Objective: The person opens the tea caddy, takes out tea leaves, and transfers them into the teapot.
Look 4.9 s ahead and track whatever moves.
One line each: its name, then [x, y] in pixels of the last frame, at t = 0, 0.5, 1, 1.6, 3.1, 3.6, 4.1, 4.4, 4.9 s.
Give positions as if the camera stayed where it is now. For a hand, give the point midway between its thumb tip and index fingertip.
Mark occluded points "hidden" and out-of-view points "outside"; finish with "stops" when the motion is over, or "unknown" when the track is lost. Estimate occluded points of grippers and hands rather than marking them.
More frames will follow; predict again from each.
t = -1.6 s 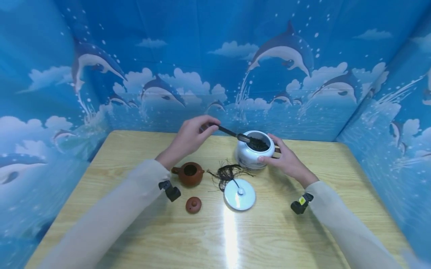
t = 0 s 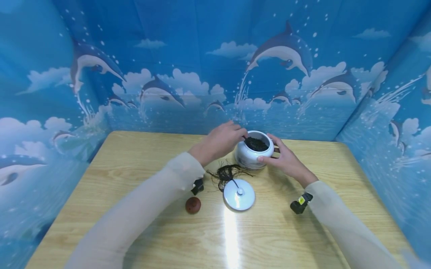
dark wooden tea scoop: [245, 139] [245, 140] [241, 137] [237, 133] [193, 136] [175, 143] [165, 155] [163, 161] [168, 164]
scoopful of dark tea leaves: hidden hidden [254, 142] [253, 139] [210, 137] [193, 143] [183, 156] [181, 163] [186, 168]
left hand: [244, 140] [245, 139] [235, 132] [227, 128] [176, 130] [157, 136] [148, 148] [147, 155] [154, 158]

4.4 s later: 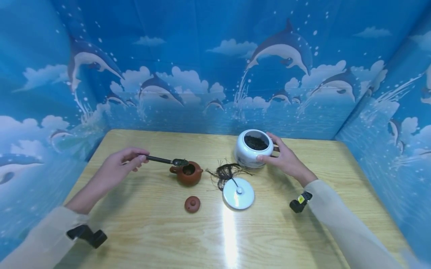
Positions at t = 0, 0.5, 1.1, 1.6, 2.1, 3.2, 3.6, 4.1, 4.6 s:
dark wooden tea scoop: [162, 160] [167, 163] [168, 162] [170, 160] [171, 160] [164, 161] [154, 155] [142, 145] [144, 146]
scoopful of dark tea leaves: [181, 162] [185, 167] [186, 168] [188, 169] hidden hidden hidden hidden hidden
left hand: [146, 154] [153, 157] [157, 156] [161, 155] [162, 156] [155, 155] [141, 148] [129, 142] [133, 145]

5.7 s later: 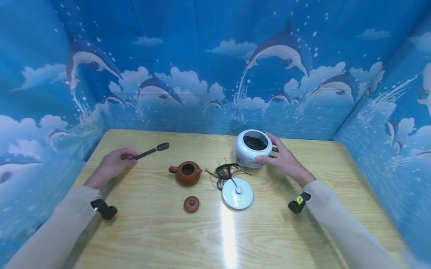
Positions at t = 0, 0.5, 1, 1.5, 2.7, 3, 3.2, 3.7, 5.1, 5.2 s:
small brown clay teapot lid: [191, 204] [191, 204] [191, 204] [191, 204] [191, 204] [191, 204] [191, 204] [191, 204] [187, 169] [187, 168]
left hand: [136, 158] [136, 152] [150, 152] [166, 161] [195, 200] [195, 202] [195, 204] [195, 205] [188, 167] [189, 167]
right hand: [262, 143] [265, 140] [258, 131] [229, 137] [195, 169] stops

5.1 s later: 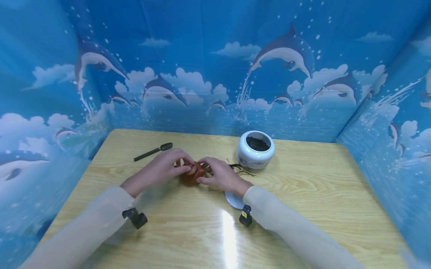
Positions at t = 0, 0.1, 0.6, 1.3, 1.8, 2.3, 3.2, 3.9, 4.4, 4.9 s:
left hand: [191, 167] [192, 167] [193, 167] [193, 167] [192, 168] [192, 166] [211, 163] [235, 174] [242, 186] [243, 193]
right hand: [196, 171] [196, 171] [196, 171] [196, 171] [196, 171] [198, 169] [222, 153] [258, 134] [265, 138] [264, 143]

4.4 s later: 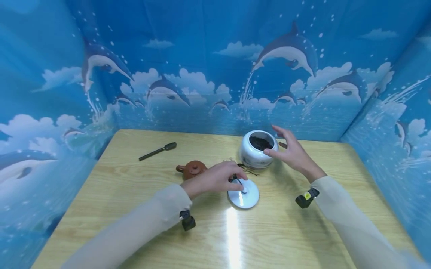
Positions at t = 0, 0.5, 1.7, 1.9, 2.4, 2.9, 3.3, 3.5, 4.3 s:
white ceramic caddy lid with tassel: [243, 194] [244, 193] [245, 183] [248, 175] [249, 155] [250, 140] [254, 134] [256, 132] [264, 136]
left hand: [245, 185] [246, 192] [247, 181] [247, 173] [247, 154] [249, 139] [254, 132] [255, 130] [266, 133]

